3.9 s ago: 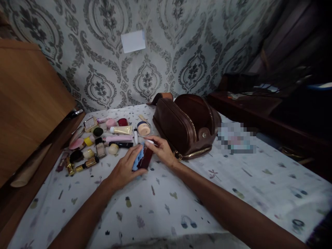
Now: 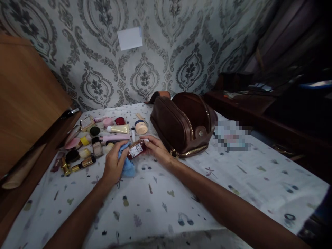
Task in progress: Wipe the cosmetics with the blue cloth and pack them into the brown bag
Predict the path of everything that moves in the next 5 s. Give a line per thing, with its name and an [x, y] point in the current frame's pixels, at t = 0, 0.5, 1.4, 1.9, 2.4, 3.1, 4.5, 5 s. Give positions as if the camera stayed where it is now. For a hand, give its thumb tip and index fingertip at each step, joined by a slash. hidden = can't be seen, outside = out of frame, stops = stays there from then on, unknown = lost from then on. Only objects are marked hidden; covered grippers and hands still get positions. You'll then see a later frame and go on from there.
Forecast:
blue cloth: [127, 166] [128, 170] [133, 159] [142, 156] [128, 175] [158, 148] hidden hidden
amber bottle with white cap: [137, 149] [134, 148] [140, 151] [141, 146] [137, 149] [165, 113] [174, 97] [172, 102]
left hand: [127, 148]/[128, 143] [131, 150]/[131, 142] [139, 160]/[139, 143] [143, 164]/[147, 165] [137, 157]/[133, 145] [170, 117]/[161, 123] [172, 121]/[169, 121] unknown
right hand: [143, 141]/[140, 139] [142, 141]/[138, 141] [141, 143]/[140, 137] [143, 138]/[145, 140] [142, 142]/[144, 140] [194, 96]/[189, 96] [178, 101]/[175, 99] [175, 106]/[173, 100]

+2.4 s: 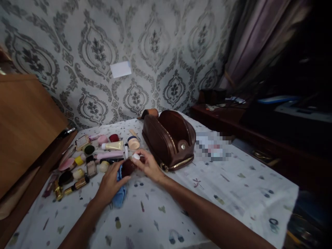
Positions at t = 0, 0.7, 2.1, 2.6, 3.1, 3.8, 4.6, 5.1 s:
blue cloth: [120, 192] [145, 164] hidden hidden hidden [132, 171] hidden hidden
amber bottle with white cap: [129, 165] [150, 132] [161, 114] [160, 118] stops
left hand: [129, 174]/[125, 161] [152, 136]/[148, 140] [161, 136]/[158, 137] unknown
right hand: [131, 159]/[134, 157] [165, 122]/[163, 121] [164, 118]/[162, 116] [162, 122]/[160, 117] [165, 120]/[161, 113] [163, 126]/[161, 129] [127, 145]/[130, 135] [130, 147]/[127, 138]

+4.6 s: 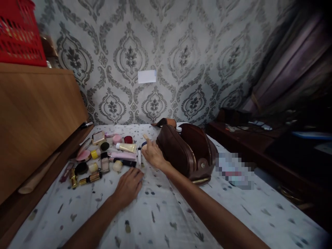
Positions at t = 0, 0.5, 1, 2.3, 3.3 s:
blue cloth: hidden hidden hidden [133, 177] [125, 189]
cream tube with white cap: [127, 147] [127, 147] [123, 147] [140, 157] [136, 185]
left hand: [140, 180]/[143, 179] [139, 181]/[142, 181] [140, 181]/[142, 180] [134, 176]/[137, 176] [125, 166]/[129, 171]
right hand: [143, 150]/[146, 141] [144, 152]/[142, 143] [130, 150]/[128, 148] [134, 161]/[140, 153] [128, 179]/[130, 178]

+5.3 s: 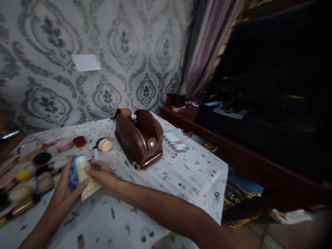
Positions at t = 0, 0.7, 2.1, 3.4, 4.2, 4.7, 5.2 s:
blue cloth: hidden [79, 179] [80, 169] [89, 171] [87, 170] [69, 191] [78, 181]
cream tube with white cap: [87, 178] [91, 174] [88, 174] [94, 169] [94, 168] [87, 170] [92, 170]
right hand: [82, 169]/[88, 166] [93, 162]/[95, 156] [89, 170]/[95, 165] [91, 176]/[91, 167] [89, 175]/[93, 166] [91, 173]/[95, 166] [92, 168]/[96, 163]

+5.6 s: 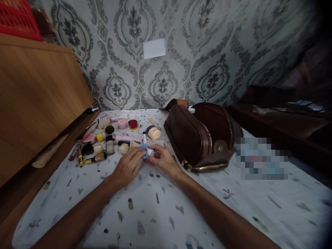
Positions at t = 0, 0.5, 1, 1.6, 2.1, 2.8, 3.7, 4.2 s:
blue cloth: [143, 151] [144, 151] [127, 154] [120, 158] [126, 162] [128, 172] [125, 175] [129, 176]
cream tube with white cap: [141, 149] [147, 151] [142, 146] [136, 146] [138, 152] [149, 175] [148, 178] [145, 183]
left hand: [140, 158]/[147, 152] [139, 157]/[146, 152] [127, 142]/[125, 136] [120, 134]/[121, 138] [129, 145]/[130, 144] [131, 147]/[137, 149] [139, 151]/[137, 158] [134, 148]/[138, 155]
right hand: [144, 156]/[146, 150] [148, 147]/[151, 152] [150, 144]/[149, 151] [146, 151]/[146, 146] [144, 154]/[145, 147] [140, 157]/[138, 165] [135, 169]/[142, 174] [139, 167]/[136, 170]

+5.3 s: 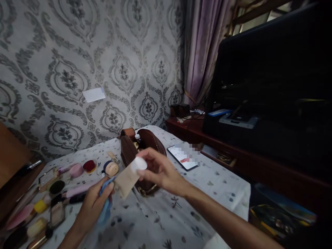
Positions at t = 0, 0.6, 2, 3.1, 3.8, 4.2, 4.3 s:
blue cloth: [106, 203] [136, 169] [137, 169] [136, 184] [90, 212] [77, 216] [80, 212]
cream tube with white cap: [129, 177] [150, 133] [144, 137] [139, 142] stops
left hand: [113, 183]/[113, 189] [134, 170]/[145, 158] [133, 171]/[144, 160] [128, 188]/[136, 171] [81, 210]/[88, 203] [69, 210]/[76, 201] [72, 210]/[79, 201]
right hand: [137, 172]/[137, 161] [149, 136]/[148, 129] [147, 138]/[141, 136] [140, 137]/[136, 135] [103, 200]/[99, 198] [101, 200]/[99, 202] [102, 199]/[99, 201]

